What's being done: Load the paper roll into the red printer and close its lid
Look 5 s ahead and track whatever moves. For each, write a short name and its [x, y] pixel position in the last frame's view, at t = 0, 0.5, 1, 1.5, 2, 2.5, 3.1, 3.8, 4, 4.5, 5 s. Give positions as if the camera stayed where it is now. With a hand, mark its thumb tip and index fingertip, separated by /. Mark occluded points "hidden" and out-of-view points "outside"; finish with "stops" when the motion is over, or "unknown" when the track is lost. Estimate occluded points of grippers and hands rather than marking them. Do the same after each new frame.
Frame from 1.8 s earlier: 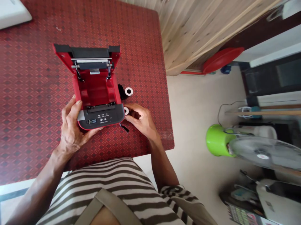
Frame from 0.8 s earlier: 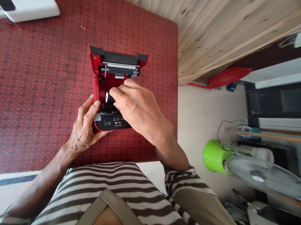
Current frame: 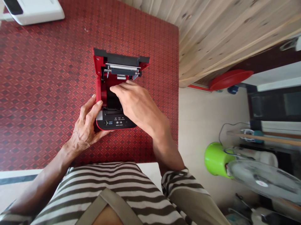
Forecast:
red and black printer with hinged lid: [118, 94] [117, 94] [118, 95] [118, 100] [117, 100] [117, 101] [116, 100] [117, 95] [116, 95] [118, 94] [118, 93]
left hand: [112, 129]/[100, 103] [103, 111]/[86, 34] [111, 85]/[109, 41] [113, 133]/[116, 103] [117, 131]/[117, 103] [105, 130]/[97, 113] [105, 128]/[98, 115] [106, 127]/[99, 114] [106, 127]/[101, 113] [109, 130]/[103, 112] [107, 127]/[104, 112]
right hand: [109, 102]/[104, 99] [110, 114]/[106, 114] [117, 106]/[111, 110] [117, 124]/[109, 118] [132, 119]/[125, 112] [141, 127]/[138, 118] [139, 123]/[132, 117] [146, 111]/[139, 105] [127, 98]/[117, 96] [115, 92]/[105, 90] [115, 94]/[109, 94]

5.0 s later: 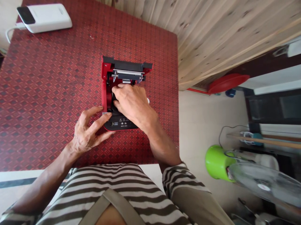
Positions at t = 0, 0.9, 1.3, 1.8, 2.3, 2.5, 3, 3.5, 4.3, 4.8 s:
red and black printer with hinged lid: [123, 96] [119, 98] [119, 97] [119, 96] [120, 97] [122, 96] [124, 96] [123, 97] [123, 102] [122, 102]
black paper roll with white end: [115, 99] [150, 126] [141, 116] stops
black paper roll with white end: [148, 101] [148, 101] [148, 101] [148, 101] [127, 98] [119, 97] [115, 100] [119, 100] hidden hidden
left hand: [112, 128]/[110, 114] [110, 127]/[108, 113] [111, 127]/[108, 114] [112, 128]/[109, 112] [111, 128]/[109, 113] [112, 129]/[109, 114] [113, 130]/[110, 115] [111, 136]/[107, 110] [121, 137]/[122, 103] [119, 128]/[123, 106]
right hand: [120, 97]/[113, 96] [141, 129]/[143, 121] [135, 119]/[134, 111] [143, 108]/[144, 96] unknown

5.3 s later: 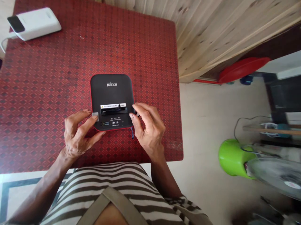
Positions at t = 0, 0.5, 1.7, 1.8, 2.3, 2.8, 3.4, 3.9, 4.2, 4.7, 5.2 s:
red and black printer with hinged lid: [112, 102] [112, 102] [113, 95] stops
black paper roll with white end: [136, 113] [136, 113] [136, 113] [136, 113] [136, 113] [136, 113] [146, 112] [108, 99] [107, 99] [108, 100] [110, 100]
black paper roll with white end: hidden hidden [107, 99] [107, 97] [151, 89] [142, 93] stops
left hand: [101, 128]/[97, 118] [105, 129]/[96, 116] [103, 128]/[96, 116] [103, 128]/[96, 116] [104, 128]/[95, 114] [102, 126]/[95, 113] [105, 128]/[96, 115] [105, 129]/[98, 114] [104, 130]/[98, 115] [105, 129]/[99, 114] [91, 118]/[77, 90]
right hand: [133, 114]/[126, 106] [135, 117]/[132, 103] [110, 93]/[102, 96] [111, 96]/[103, 96] [137, 96]/[144, 89] [134, 101]/[139, 91] [139, 115]/[137, 107] [111, 99]/[104, 102] [110, 95]/[104, 100] [113, 94]/[104, 98] [106, 120]/[103, 116]

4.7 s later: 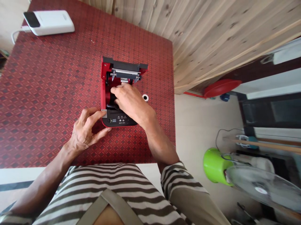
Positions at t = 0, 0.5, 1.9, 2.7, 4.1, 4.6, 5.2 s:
red and black printer with hinged lid: [121, 94] [121, 95] [119, 101] [120, 101] [121, 96] [119, 95] [118, 94]
black paper roll with white end: [113, 99] [118, 99] hidden hidden [112, 96] [158, 114] [141, 117]
left hand: [109, 127]/[106, 112] [103, 112]/[90, 86] [117, 126]/[116, 105] [109, 127]/[107, 112] [108, 125]/[105, 111] [110, 126]/[105, 109] [111, 123]/[108, 104]
right hand: [119, 95]/[109, 98] [112, 117]/[109, 114] [125, 115]/[119, 112] [146, 113]/[140, 109] [116, 95]/[107, 93] [150, 118]/[152, 112] [145, 115]/[146, 106]

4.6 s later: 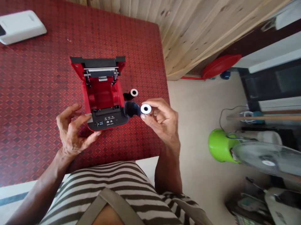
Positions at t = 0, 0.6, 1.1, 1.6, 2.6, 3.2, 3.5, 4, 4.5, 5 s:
red and black printer with hinged lid: [103, 96] [102, 95] [104, 96] [105, 95] [103, 96] [105, 102] stops
black paper roll with white end: [146, 110] [131, 114] [131, 114] hidden hidden hidden hidden hidden hidden hidden
black paper roll with white end: [134, 93] [134, 93] [142, 91] [103, 97] [102, 98] hidden hidden hidden hidden hidden
left hand: [100, 129]/[89, 114] [101, 126]/[91, 108] [102, 127]/[93, 109] [104, 129]/[92, 110] [86, 102]/[60, 47] [105, 134]/[100, 105] [105, 129]/[100, 108] [103, 130]/[95, 106] [95, 129]/[89, 116] [96, 129]/[89, 116]
right hand: [139, 115]/[140, 108] [136, 111]/[136, 102] [133, 98]/[134, 89] [110, 97]/[102, 101] [108, 115]/[99, 117] [112, 117]/[106, 117] [112, 118]/[106, 117] [122, 118]/[115, 115] [128, 117]/[121, 117] [128, 114]/[122, 116]

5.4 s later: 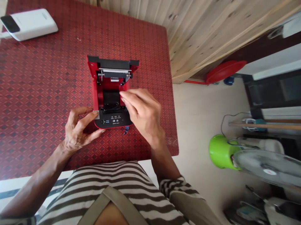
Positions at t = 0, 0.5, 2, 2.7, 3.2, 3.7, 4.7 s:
black paper roll with white end: hidden hidden [136, 115] [110, 97] [108, 99] [110, 99] hidden
black paper roll with white end: [111, 98] [106, 99] [140, 93] stops
left hand: [104, 129]/[96, 113] [104, 129]/[99, 112] [105, 127]/[99, 111] [105, 129]/[101, 113] [104, 129]/[100, 111] [104, 129]/[100, 112] [113, 138]/[109, 91]
right hand: [125, 97]/[113, 97] [110, 95]/[103, 96] [132, 123]/[133, 113] [116, 99]/[108, 101] [113, 95]/[107, 99] [105, 113]/[106, 116] [117, 116]/[109, 116]

